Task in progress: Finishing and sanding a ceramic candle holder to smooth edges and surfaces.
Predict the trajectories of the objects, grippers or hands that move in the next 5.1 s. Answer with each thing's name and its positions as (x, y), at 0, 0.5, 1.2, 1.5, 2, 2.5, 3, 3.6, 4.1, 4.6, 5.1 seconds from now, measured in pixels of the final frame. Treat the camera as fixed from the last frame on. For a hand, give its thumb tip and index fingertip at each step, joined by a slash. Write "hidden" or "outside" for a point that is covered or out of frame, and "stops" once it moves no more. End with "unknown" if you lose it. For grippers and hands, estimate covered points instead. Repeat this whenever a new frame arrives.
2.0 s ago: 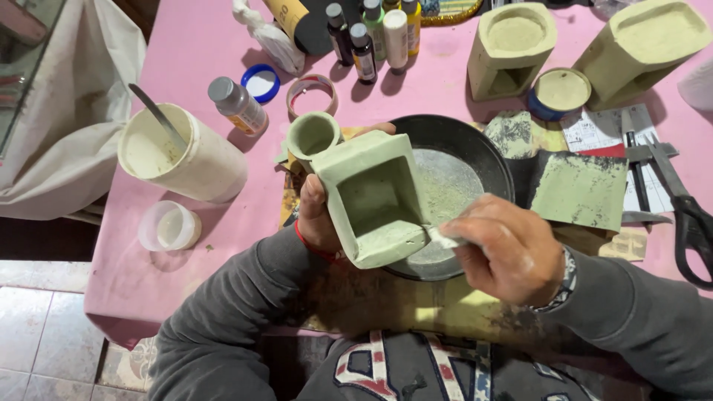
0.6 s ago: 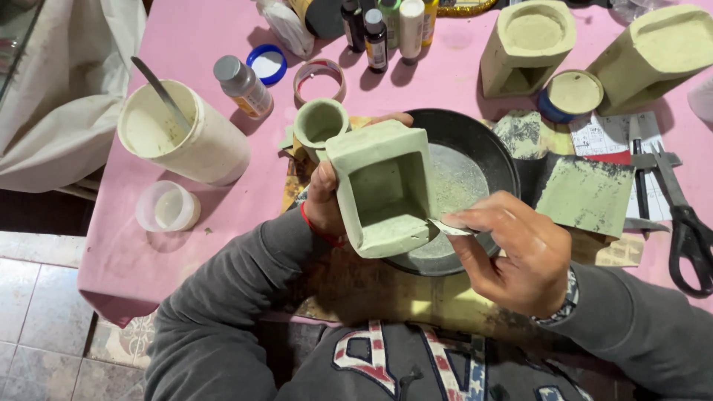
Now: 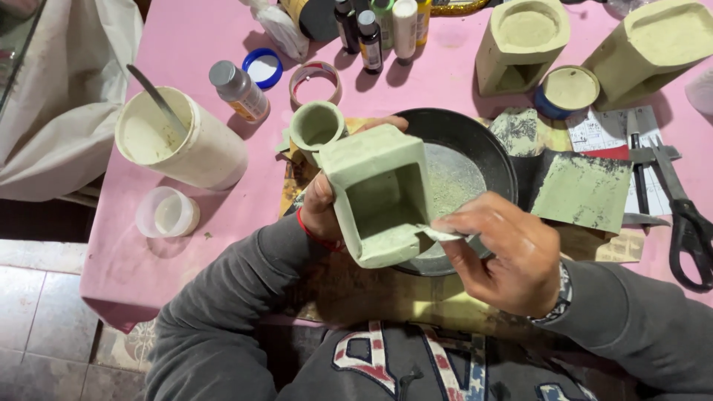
pale green square ceramic candle holder: (377, 197) (366, 190) (376, 191) (375, 194) (370, 191) (369, 193) (374, 192) (376, 192) (395, 202) (400, 202) (401, 206)
small folded piece of sandpaper: (440, 234) (458, 235) (439, 233) (436, 235) (442, 232) (441, 233) (444, 231) (449, 224) (441, 222) (451, 208) (511, 176)
left hand: (318, 187)/(396, 127) (293, 172)/(391, 116) (312, 180)/(391, 118) (314, 189)/(390, 122) (312, 185)/(387, 114) (318, 190)/(390, 119) (326, 188)/(391, 118) (333, 193)/(390, 121) (368, 201)/(406, 131) (380, 199)/(407, 138) (370, 180)/(417, 149)
right hand: (446, 233)/(444, 217) (459, 229)/(460, 214) (451, 236)/(444, 217) (449, 235)/(443, 219) (447, 229)/(447, 215) (449, 233)/(446, 217) (450, 231)/(446, 219) (459, 228)/(454, 215) (456, 229)/(454, 211) (460, 225)/(469, 213) (508, 193)/(518, 180)

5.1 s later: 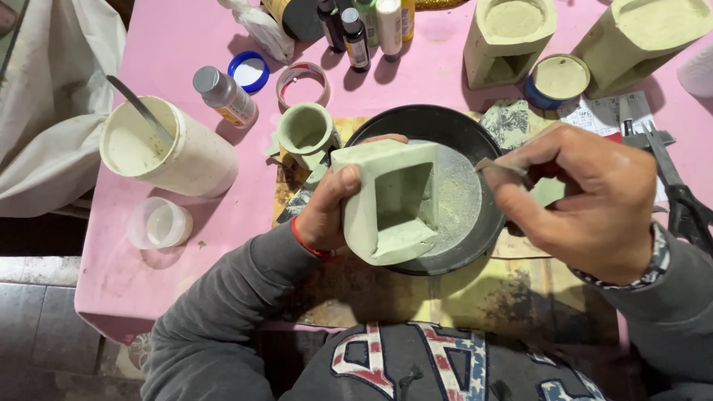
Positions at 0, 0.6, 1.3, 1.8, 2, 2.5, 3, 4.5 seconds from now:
pale green square ceramic candle holder: (388, 202) (393, 196) (394, 211) (380, 219) (368, 222) (374, 220) (386, 210) (389, 197)
small folded piece of sandpaper: (497, 167) (482, 173) (477, 162) (492, 196) (488, 214) (475, 220) (458, 236) hidden
left hand: (352, 177)/(402, 142) (351, 148)/(398, 151) (353, 151)/(397, 159) (314, 170)/(405, 159) (294, 183)/(402, 165) (303, 184)/(403, 162) (328, 182)/(400, 152) (380, 206)/(382, 131)
right hand: (494, 185)/(504, 171) (486, 181)/(484, 162) (472, 177)/(454, 167) (487, 207)/(483, 194) (490, 225)/(482, 217) (477, 235)/(470, 217) (467, 244)/(464, 234) (413, 224)/(397, 222)

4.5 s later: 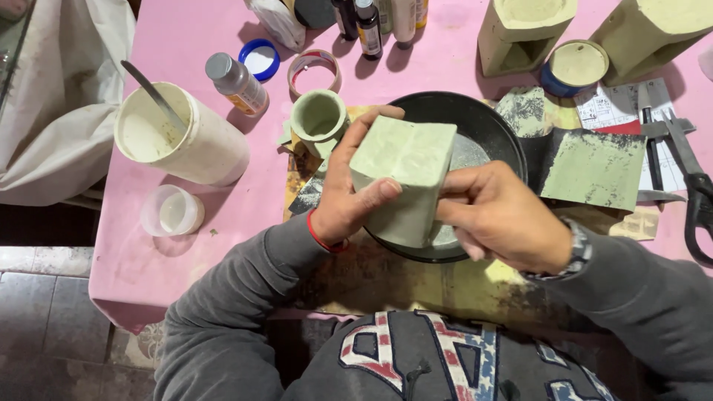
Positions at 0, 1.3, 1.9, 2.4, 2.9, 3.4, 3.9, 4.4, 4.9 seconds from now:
pale green square ceramic candle holder: (403, 180) (395, 178) (395, 176) (394, 177) (396, 179) (399, 179) (397, 176) (406, 179) (393, 159)
small folded piece of sandpaper: hidden (445, 195) (460, 200) (467, 191) (448, 194) (438, 210) (438, 209) (448, 196) (459, 183)
left hand: (396, 189)/(397, 114) (368, 164)/(394, 110) (367, 161)/(393, 111) (368, 159)/(395, 113) (374, 160)/(398, 114) (389, 181)/(399, 115) (387, 178)/(392, 107) (393, 191)/(397, 115) (337, 116)/(397, 116)
right hand: (427, 210)/(410, 207) (459, 201)/(447, 172) (462, 222)/(469, 198) (476, 223)/(479, 212) (475, 197)/(482, 194) (430, 225)/(401, 210) (434, 225)/(415, 218) (433, 219)/(416, 220) (478, 199)/(467, 184)

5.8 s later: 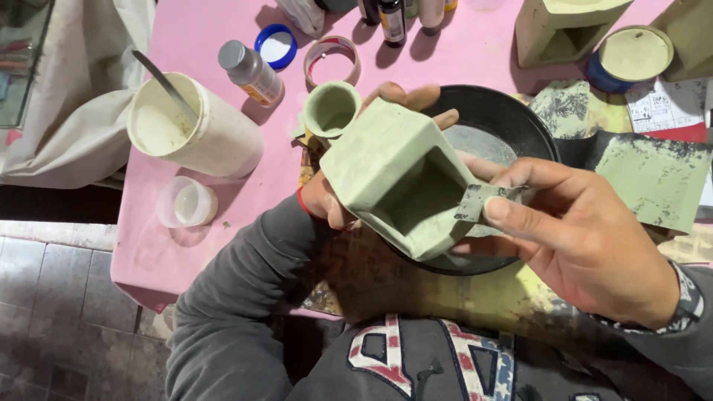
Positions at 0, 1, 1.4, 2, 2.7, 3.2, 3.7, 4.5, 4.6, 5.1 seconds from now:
pale green square ceramic candle holder: (401, 180) (406, 182) (445, 195) (414, 178) (406, 171) (397, 163) (395, 162) (400, 159) (398, 153) (390, 146)
small folded piece of sandpaper: (481, 205) (477, 204) hidden hidden hidden hidden hidden hidden hidden (478, 169)
left hand: (335, 226)/(402, 89) (406, 255)/(418, 173) (441, 278)/(445, 161) (406, 259)/(416, 168) (400, 240)/(411, 157) (396, 227)/(407, 167) (394, 219)/(405, 162) (389, 193)/(415, 151) (388, 192)/(412, 148) (373, 187)/(404, 139)
right hand: (499, 201)/(485, 196) (511, 215)/(495, 196) (485, 255)/(472, 240) (508, 259)/(471, 231) (499, 223)/(460, 214) (499, 218)/(448, 195) (502, 234)/(445, 201) (480, 232)/(442, 207) (480, 225)/(446, 203) (531, 201)/(491, 165)

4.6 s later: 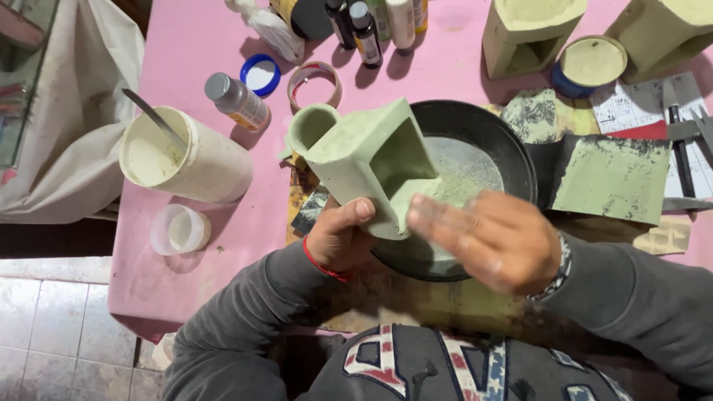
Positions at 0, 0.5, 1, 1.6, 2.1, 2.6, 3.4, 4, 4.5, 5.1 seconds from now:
pale green square ceramic candle holder: (374, 168) (367, 161) (370, 162) (370, 171) (371, 182) (370, 187) (371, 191) (373, 195) (376, 192) (379, 193)
small folded piece of sandpaper: hidden (449, 179) hidden hidden (432, 198) (432, 207) (432, 223) hidden hidden hidden
left hand: (366, 206)/(389, 163) (352, 202)/(381, 154) (346, 207)/(387, 161) (346, 226)/(388, 171) (370, 249)/(396, 175) (364, 252)/(389, 180) (339, 259)/(389, 148) (346, 254)/(397, 151) (358, 257)/(393, 166) (372, 257)/(401, 186)
right hand: (455, 232)/(419, 213) (501, 206)/(459, 175) (469, 242)/(434, 201) (485, 214)/(454, 171) (484, 234)/(439, 208) (483, 235)/(444, 215) (489, 239)/(447, 219) (490, 237)/(445, 228) (489, 244)/(434, 214) (499, 245)/(433, 216)

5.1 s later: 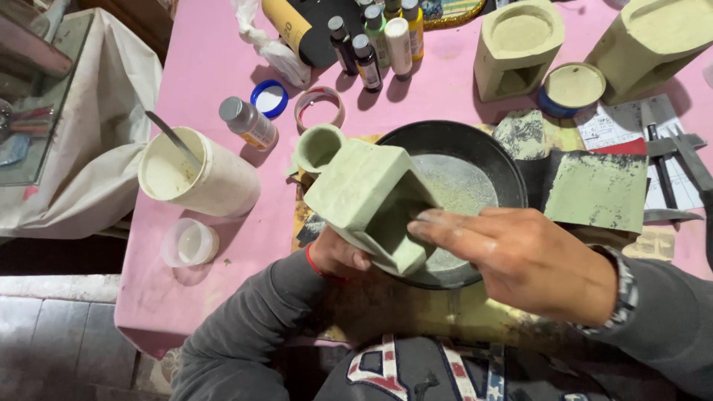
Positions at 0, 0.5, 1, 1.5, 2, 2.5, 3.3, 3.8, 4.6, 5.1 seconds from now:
pale green square ceramic candle holder: (371, 205) (374, 201) (370, 195) (365, 189) (361, 179) (367, 187) (418, 172) (414, 174) (414, 182) (419, 182)
small folded piece of sandpaper: hidden hidden hidden hidden hidden hidden (448, 210) (409, 222) (410, 226) (416, 222)
left hand: (365, 267)/(392, 198) (364, 260)/(395, 191) (350, 250)/(387, 190) (344, 234)/(386, 190) (340, 220)/(379, 175) (347, 234)/(386, 166) (361, 152)/(423, 138) (362, 155)/(427, 141) (364, 165)/(429, 146) (376, 164)/(432, 148)
right hand: (483, 251)/(419, 224) (490, 254)/(419, 219) (543, 246)/(459, 209) (463, 251)/(416, 215) (475, 220)/(429, 169) (471, 180)/(448, 151) (486, 225)/(462, 197) (468, 246)/(419, 216) (467, 256)/(417, 220) (485, 265)/(419, 211)

